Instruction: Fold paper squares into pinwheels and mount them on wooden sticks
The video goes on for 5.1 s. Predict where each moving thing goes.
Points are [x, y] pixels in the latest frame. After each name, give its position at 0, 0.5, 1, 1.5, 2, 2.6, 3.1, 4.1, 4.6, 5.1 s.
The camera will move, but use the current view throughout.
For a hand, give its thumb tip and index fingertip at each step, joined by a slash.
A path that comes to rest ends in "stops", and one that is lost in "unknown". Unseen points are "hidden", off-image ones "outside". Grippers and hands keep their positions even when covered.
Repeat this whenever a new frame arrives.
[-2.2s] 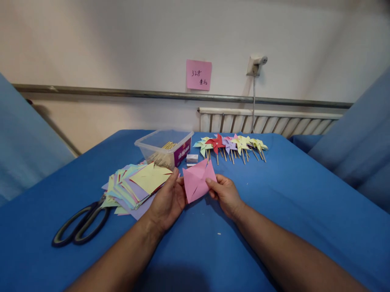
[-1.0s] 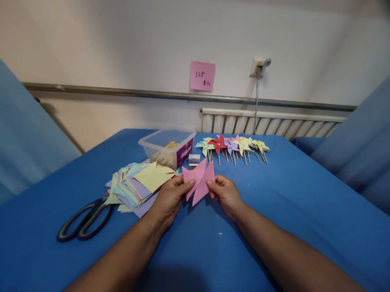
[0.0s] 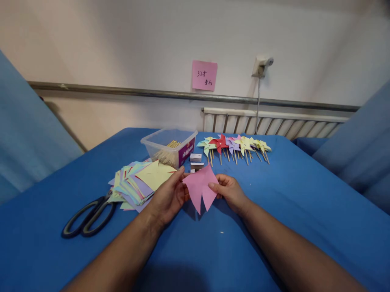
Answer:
left hand: [187, 168]/[193, 176] [187, 168]/[201, 170] [202, 182]/[205, 176] [198, 178]/[198, 174] [205, 185]/[207, 183] [201, 184]/[202, 184] [197, 181]/[198, 177] [203, 185]/[200, 183] [207, 187]/[205, 181] [206, 187]/[206, 185]
right hand: [209, 184]/[213, 188] [210, 180]/[215, 184] [209, 181]/[214, 185] [207, 184]/[206, 191] [217, 174]/[219, 177] [215, 179]/[217, 171] [204, 200]/[196, 191] [204, 189]/[207, 194] [204, 189]/[206, 194] [211, 178]/[211, 176]

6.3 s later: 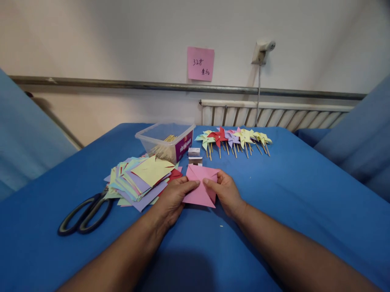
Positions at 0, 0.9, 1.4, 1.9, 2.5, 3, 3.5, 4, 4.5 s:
pink paper pinwheel square: [201, 184] [190, 178] [191, 179] [195, 185] [195, 185] [196, 186] [202, 190] [202, 205] [202, 189]
left hand: [202, 182]/[200, 183] [192, 177]/[192, 172] [193, 177]/[192, 171] [201, 183]/[199, 181] [202, 184]/[200, 184] [203, 186]/[200, 187] [202, 190]/[203, 189] [204, 205]/[204, 203] [199, 182]/[197, 184]
right hand: [204, 179]/[207, 175] [211, 190]/[198, 185] [203, 192]/[194, 188] [200, 190]/[203, 193] [201, 189]/[205, 193] [201, 190]/[204, 195] [206, 176]/[206, 176] [199, 200]/[198, 197] [202, 182]/[200, 183]

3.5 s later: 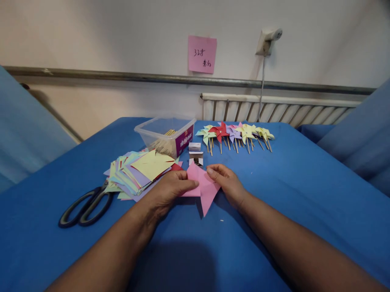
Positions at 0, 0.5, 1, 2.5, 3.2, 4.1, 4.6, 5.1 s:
pink paper pinwheel square: [202, 184] [202, 199] [202, 183] [192, 177] [196, 179] [198, 180] [200, 181] [200, 194]
left hand: [202, 184]/[203, 183] [204, 199]/[204, 197] [199, 177]/[197, 178] [195, 175]/[194, 171] [203, 181]/[202, 178] [204, 181]/[201, 179] [200, 183]/[200, 185] [204, 194]/[202, 195]
right hand: [206, 171]/[207, 171] [199, 194]/[198, 192] [202, 176]/[200, 178] [202, 187]/[195, 182] [202, 182]/[205, 188] [203, 183]/[207, 188] [207, 172]/[210, 167] [199, 193]/[201, 183]

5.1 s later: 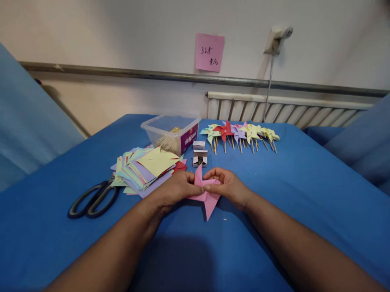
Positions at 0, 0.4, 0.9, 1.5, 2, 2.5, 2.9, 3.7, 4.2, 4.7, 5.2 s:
pink paper pinwheel square: [204, 191] [206, 174] [205, 176] [195, 170] [197, 170] [200, 171] [200, 171] [196, 169] [198, 175] [200, 176] [201, 175]
left hand: [208, 192]/[206, 192] [205, 173]/[203, 173] [208, 176]/[207, 176] [199, 170]/[195, 167] [202, 172]/[198, 171] [204, 173]/[200, 174] [203, 173]/[198, 173] [197, 169]/[195, 168] [206, 177]/[207, 171] [205, 178]/[204, 176] [207, 177]/[204, 176]
right hand: [203, 190]/[205, 181] [211, 170]/[215, 166] [207, 173]/[212, 168] [203, 192]/[197, 182] [201, 185]/[200, 185] [209, 176]/[209, 181] [208, 177]/[208, 180] [212, 174]/[210, 166] [206, 181]/[203, 177] [205, 179]/[207, 183] [208, 176]/[210, 181]

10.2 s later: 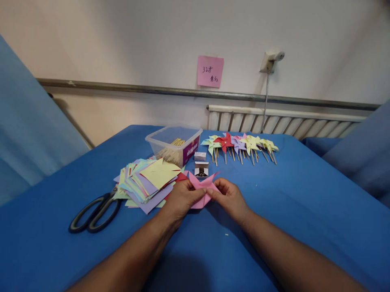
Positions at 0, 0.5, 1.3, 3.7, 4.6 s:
pink paper pinwheel square: [203, 188] [203, 188] [203, 186] [189, 166] [190, 173]
left hand: [211, 190]/[208, 188] [211, 190]/[209, 189] [207, 188]/[207, 186] [191, 169]/[190, 171] [196, 174]/[194, 173]
right hand: [207, 188]/[212, 191] [207, 189]/[212, 193] [219, 176]/[213, 185] [198, 170]/[198, 172] [198, 175]/[194, 176]

